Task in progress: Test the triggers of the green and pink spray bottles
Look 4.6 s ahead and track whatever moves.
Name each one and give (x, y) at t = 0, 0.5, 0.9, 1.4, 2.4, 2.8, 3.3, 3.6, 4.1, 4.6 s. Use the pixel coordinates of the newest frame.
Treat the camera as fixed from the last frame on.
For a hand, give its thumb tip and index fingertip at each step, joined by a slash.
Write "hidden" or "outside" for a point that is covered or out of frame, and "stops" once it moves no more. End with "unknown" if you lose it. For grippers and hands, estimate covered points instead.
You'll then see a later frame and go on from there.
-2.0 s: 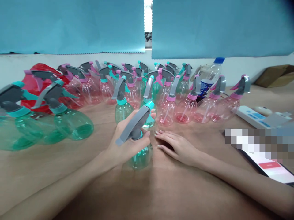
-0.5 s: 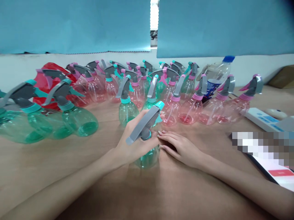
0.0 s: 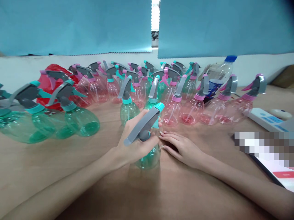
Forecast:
left hand: (153, 135)/(156, 127) (153, 132)/(160, 120) (156, 133)/(164, 118) (155, 131)/(162, 117) (153, 132)/(157, 121) (153, 133)/(157, 123) (152, 133)/(154, 126) (151, 133)/(155, 125) (153, 134)/(163, 113) (155, 134)/(160, 114)
right hand: (164, 147)/(158, 140) (165, 147)/(159, 140) (166, 145)/(159, 141) (168, 145)/(164, 147) (164, 147)/(160, 139) (164, 147)/(161, 136) (164, 146)/(161, 135) (165, 145)/(161, 135) (165, 146)/(160, 136) (165, 146)/(160, 137)

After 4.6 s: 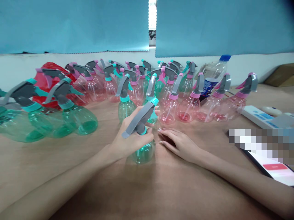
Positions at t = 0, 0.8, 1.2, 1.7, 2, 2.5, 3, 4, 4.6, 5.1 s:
left hand: (151, 131)/(157, 111) (151, 131)/(158, 110) (149, 130)/(157, 116) (152, 128)/(153, 120) unknown

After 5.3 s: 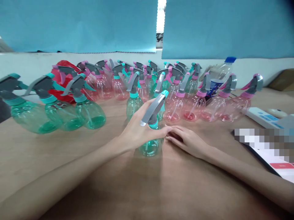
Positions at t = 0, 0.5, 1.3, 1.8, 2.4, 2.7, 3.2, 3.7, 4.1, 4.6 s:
green spray bottle with grey trigger head: (151, 133) (147, 132) (112, 110) (112, 106) stops
green spray bottle with grey trigger head: (134, 102) (134, 102) (134, 102) (134, 107) (137, 132) (145, 139) (145, 136) (145, 134) stops
left hand: (167, 127)/(163, 99) (156, 139)/(146, 127) (114, 112)/(107, 96) (104, 122)/(101, 102) (147, 130)/(137, 100) (158, 124)/(158, 118) (152, 122)/(158, 112) (155, 121)/(154, 118) (155, 123)/(162, 109) (154, 123)/(161, 110)
right hand: (169, 138)/(164, 133) (165, 127)/(163, 124) (132, 109)/(141, 95) (129, 109)/(135, 102) (136, 140)/(140, 125) (142, 153)/(152, 137) (170, 146)/(166, 131) (170, 145)/(165, 131) (170, 145)/(166, 131) (171, 143)/(166, 131)

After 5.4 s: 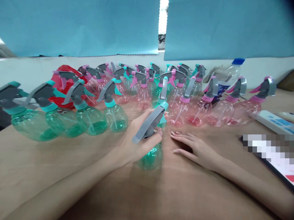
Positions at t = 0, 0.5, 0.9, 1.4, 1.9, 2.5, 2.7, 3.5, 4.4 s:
left hand: (160, 134)/(162, 124) (160, 135)/(162, 124) (158, 133)/(158, 128) (157, 134)/(162, 129) (160, 133)/(161, 125) stops

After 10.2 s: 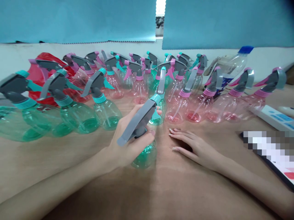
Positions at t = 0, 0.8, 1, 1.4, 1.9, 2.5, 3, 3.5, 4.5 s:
green spray bottle with grey trigger head: (142, 143) (141, 144) (143, 143) (146, 140) (145, 137) (132, 123) (131, 109) (130, 105) (130, 105)
green spray bottle with grey trigger head: (158, 104) (158, 104) (158, 104) (158, 104) (158, 104) (158, 104) (158, 104) (156, 106) (159, 117)
left hand: (149, 131)/(158, 114) (150, 129)/(151, 122) (152, 128)/(156, 116) (155, 125)/(158, 109) (161, 123)/(151, 96) (110, 154)/(108, 131) (108, 153)/(112, 138) (119, 150)/(122, 137) (159, 127)/(148, 106)
right hand: (175, 149)/(169, 136) (175, 149)/(169, 136) (175, 149)/(169, 136) (174, 149)/(168, 137) (155, 161)/(156, 129) (128, 131)/(134, 112) (126, 116)/(132, 100) (136, 120)/(139, 111) (154, 123)/(162, 110)

